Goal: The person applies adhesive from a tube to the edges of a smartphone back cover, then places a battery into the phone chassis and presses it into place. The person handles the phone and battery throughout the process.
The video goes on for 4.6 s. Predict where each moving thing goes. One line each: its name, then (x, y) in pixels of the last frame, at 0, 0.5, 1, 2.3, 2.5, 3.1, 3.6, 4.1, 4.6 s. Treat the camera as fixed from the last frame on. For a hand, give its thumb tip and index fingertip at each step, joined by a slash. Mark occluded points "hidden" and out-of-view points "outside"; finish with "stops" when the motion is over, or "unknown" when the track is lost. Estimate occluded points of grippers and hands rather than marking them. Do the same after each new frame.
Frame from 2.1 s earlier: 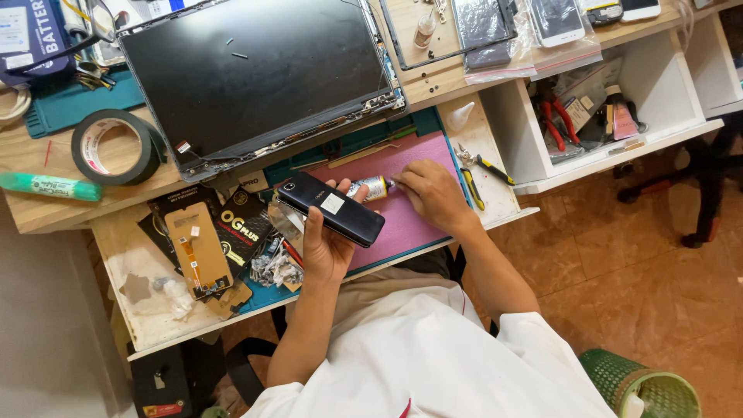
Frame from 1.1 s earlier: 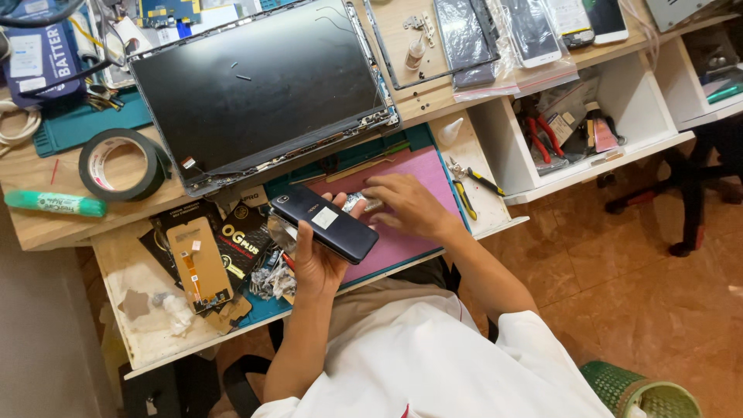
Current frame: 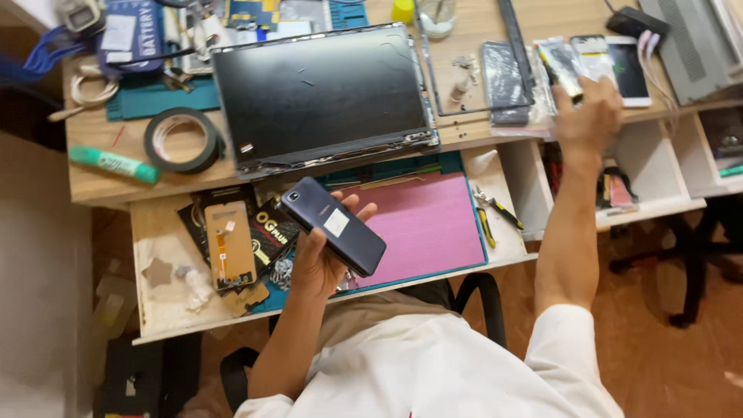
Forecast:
black smartphone with OG Plus screen panel: (334, 226) (353, 214) (368, 209) (377, 191) (381, 186) (383, 186) (383, 185) (386, 185) (399, 178)
left hand: (317, 231)/(339, 196) (374, 233)/(357, 182) (387, 230)/(367, 180) (407, 212)/(381, 161) (407, 208)/(380, 155) (405, 206)/(378, 156) (408, 204)/(384, 158) (416, 203)/(388, 159) (402, 177)/(366, 144)
right hand: (556, 87)/(579, 79) (361, 259)/(354, 186) (376, 250)/(367, 182) (380, 230)/(395, 148) (382, 227)/(399, 144) (385, 225)/(401, 148) (383, 227)/(396, 147) (385, 222)/(392, 154) (418, 193)/(395, 159)

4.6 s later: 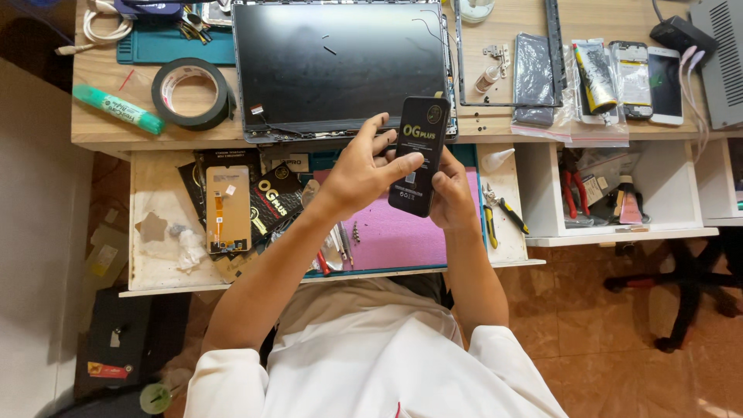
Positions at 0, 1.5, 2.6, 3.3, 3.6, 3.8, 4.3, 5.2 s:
black smartphone with OG Plus screen panel: (418, 157) (380, 150) (395, 169) (377, 160) (371, 155) (376, 158) (385, 173) (360, 182)
left hand: (422, 155)/(389, 116) (380, 155)/(371, 140) (392, 179)/(388, 166) (375, 161)/(370, 146) (369, 150)/(363, 141) (374, 153)/(369, 145) (379, 165)/(373, 161) (307, 167)/(343, 173)
right hand: (435, 175)/(416, 137) (390, 186)/(398, 144) (393, 171)/(399, 156) (407, 164)/(400, 131) (400, 184)/(399, 165) (392, 190)/(387, 193) (389, 204)/(391, 209) (371, 205)/(371, 208)

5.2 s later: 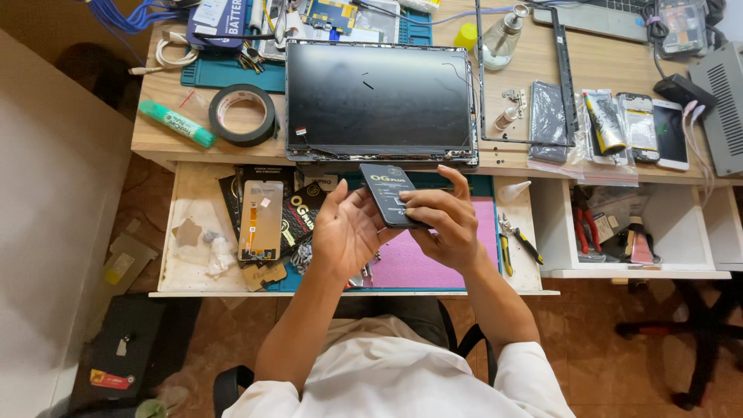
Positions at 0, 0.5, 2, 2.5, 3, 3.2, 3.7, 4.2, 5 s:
black smartphone with OG Plus screen panel: (394, 195) (394, 196) (368, 192) (370, 208) (385, 232) (383, 234) (384, 239) stops
left hand: (343, 180)/(375, 188) (348, 186)/(371, 192) (348, 203)/(348, 166) (365, 236)/(346, 189) (392, 262)/(374, 211) (390, 267)/(374, 216) (389, 276)/(381, 223) stops
right hand: (404, 214)/(405, 217) (399, 213)/(404, 214) (386, 229)/(390, 229) (392, 231)/(390, 184) (373, 238)/(375, 170) (383, 224)/(376, 178) (388, 243)/(387, 208) (388, 245)/(384, 207) (384, 261)/(391, 213)

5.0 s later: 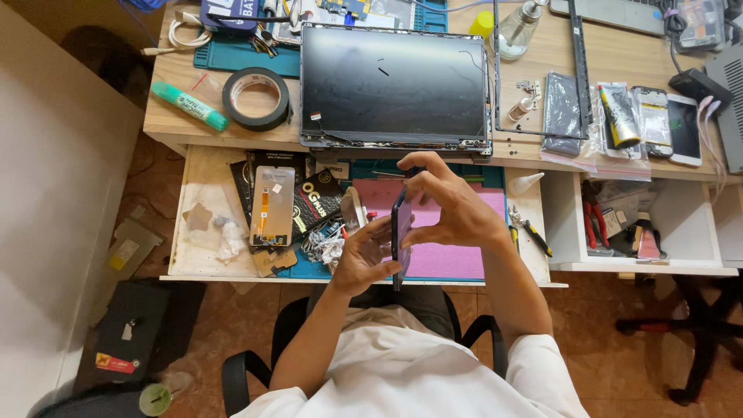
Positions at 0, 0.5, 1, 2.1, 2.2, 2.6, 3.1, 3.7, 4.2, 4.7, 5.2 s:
black smartphone with OG Plus screen panel: (401, 232) (399, 232) (398, 233) (392, 223) (392, 224) (391, 222) (390, 200) (386, 193) (388, 192) (387, 193) (381, 193)
left hand: (403, 269)/(395, 216) (400, 268)/(392, 216) (400, 272)/(392, 219) (402, 260)/(387, 208) (402, 258)/(387, 208) (400, 257)/(383, 205) (400, 243)/(378, 188) (399, 236)/(370, 178) (399, 234)/(370, 178) (397, 234)/(370, 179) (388, 229)/(363, 176)
right hand: (400, 249)/(409, 200) (400, 246)/(404, 200) (396, 249)/(402, 202) (391, 240)/(423, 147) (392, 239)/(424, 147) (392, 235)/(426, 144) (388, 207)/(424, 122) (389, 194)/(426, 111) (393, 191)/(429, 111) (388, 193)/(425, 113) (402, 203)/(424, 127)

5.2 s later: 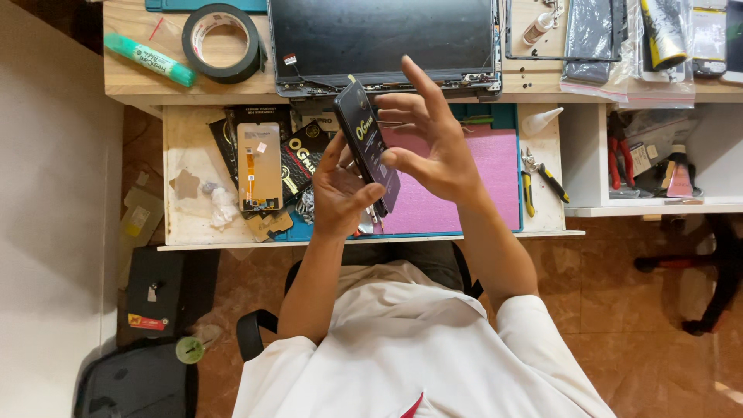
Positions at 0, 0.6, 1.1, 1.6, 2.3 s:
black smartphone with OG Plus screen panel: (368, 146) (350, 138) (353, 141) stops
left hand: (378, 187)/(347, 128) (361, 177)/(331, 116) (357, 179)/(335, 121) (354, 179)/(340, 121) (352, 178)/(344, 121)
right hand: (386, 159)/(409, 62) (380, 197)/(386, 195) (383, 198)/(382, 203) stops

